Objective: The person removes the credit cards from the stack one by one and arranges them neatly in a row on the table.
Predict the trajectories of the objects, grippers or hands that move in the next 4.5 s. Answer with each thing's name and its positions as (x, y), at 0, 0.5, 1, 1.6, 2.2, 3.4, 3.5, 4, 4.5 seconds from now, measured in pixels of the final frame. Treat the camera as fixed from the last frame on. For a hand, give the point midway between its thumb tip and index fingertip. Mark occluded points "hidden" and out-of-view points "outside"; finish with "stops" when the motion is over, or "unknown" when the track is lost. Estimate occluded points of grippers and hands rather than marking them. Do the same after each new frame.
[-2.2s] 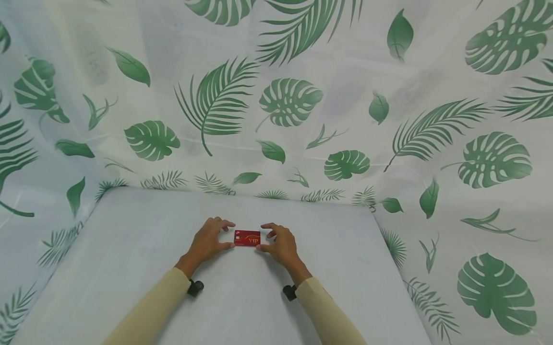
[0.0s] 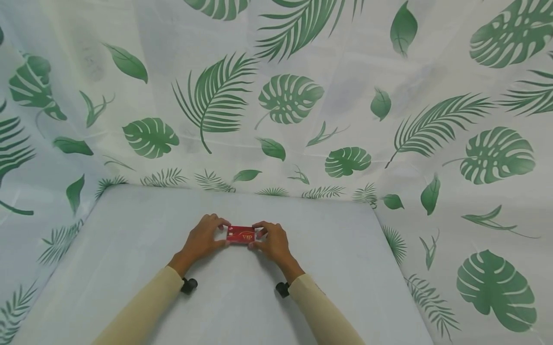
red VIP card: (241, 235) (235, 236) (229, 239) (220, 242) (212, 245) (194, 249) (193, 249) (187, 251) (180, 253)
left hand: (239, 234) (232, 236) (226, 239) (216, 241) (208, 245) (191, 249) (190, 249) (184, 250) (178, 252)
right hand: (260, 234) (255, 236) (249, 239) (241, 241) (234, 244) (216, 249) (215, 249) (209, 250) (203, 252)

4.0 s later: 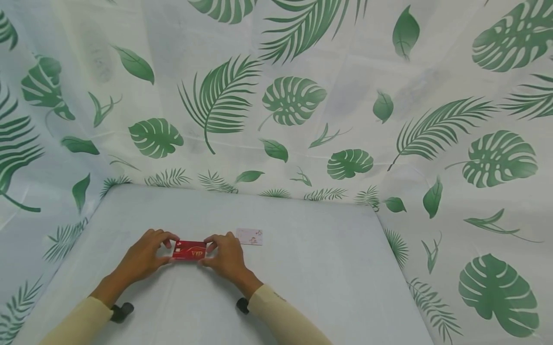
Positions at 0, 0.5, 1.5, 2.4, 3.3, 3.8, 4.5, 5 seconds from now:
red VIP card: (189, 250) (183, 252) (172, 256) (167, 258) stops
left hand: (186, 250) (180, 252) (169, 255) (166, 257) (166, 257) (169, 253) (189, 244) (208, 240)
right hand: (211, 250) (205, 252) (193, 256) (189, 257) (189, 257) (192, 255) (215, 245) (233, 240)

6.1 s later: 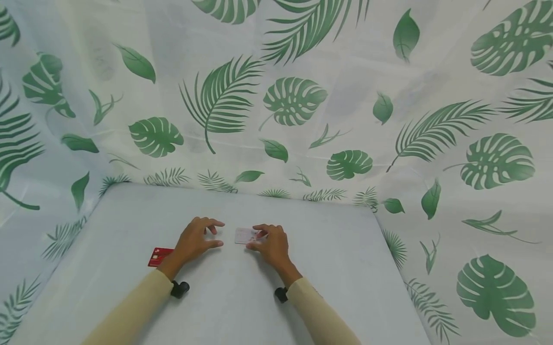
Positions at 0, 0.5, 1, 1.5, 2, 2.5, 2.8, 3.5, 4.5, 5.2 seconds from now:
pale pink floral card: (247, 236) (247, 236) (249, 236) (248, 236) (249, 235) (249, 235) (248, 235) (241, 238) (228, 244) (220, 248)
left hand: (233, 233) (241, 233) (246, 234) (247, 234) (247, 234) (247, 233) (246, 234) (238, 237) (223, 244) (215, 248)
right hand: (260, 236) (267, 235) (269, 236) (268, 236) (268, 236) (268, 235) (267, 236) (261, 239) (247, 245) (239, 248)

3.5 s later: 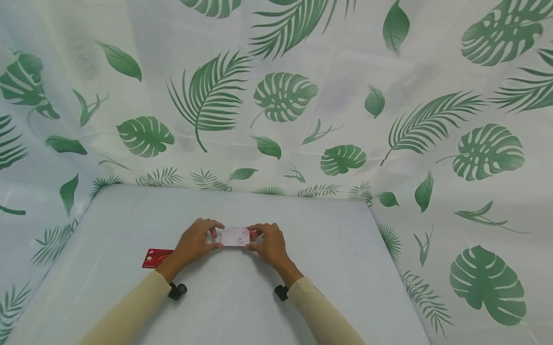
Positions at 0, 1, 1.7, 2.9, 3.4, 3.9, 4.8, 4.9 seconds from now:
pale pink floral card: (235, 237) (221, 243) (213, 247) (199, 255) (198, 257) stops
left hand: (233, 236) (218, 243) (209, 247) (195, 254) (195, 256) stops
right hand: (256, 237) (242, 243) (234, 247) (221, 253) (220, 256) stops

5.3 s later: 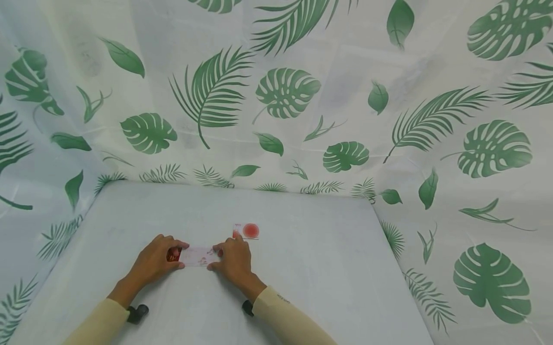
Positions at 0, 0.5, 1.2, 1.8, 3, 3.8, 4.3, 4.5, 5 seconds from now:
left hand: (197, 255) (201, 251) (222, 240) (234, 232) (243, 229) stops
right hand: (220, 255) (226, 250) (248, 239) (260, 233) (266, 229) stops

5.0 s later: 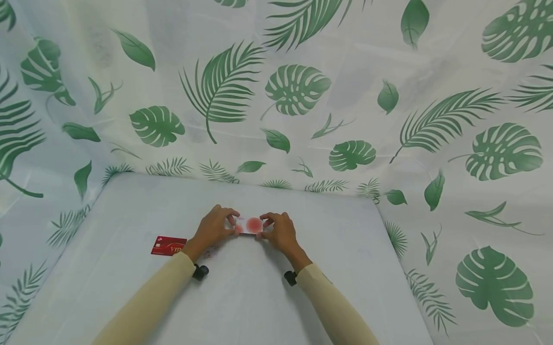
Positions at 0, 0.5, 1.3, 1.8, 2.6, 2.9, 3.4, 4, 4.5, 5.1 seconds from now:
white card with red circle: (249, 225) (248, 227) (244, 236) (242, 242) (240, 248) stops
left hand: (248, 224) (246, 226) (243, 234) (241, 239) (239, 247) (238, 248) (239, 248) (239, 248) (240, 246) (244, 236)
right hand: (268, 226) (267, 228) (265, 236) (262, 242) (259, 249) (258, 250) (259, 250) (259, 250) (260, 248) (267, 237)

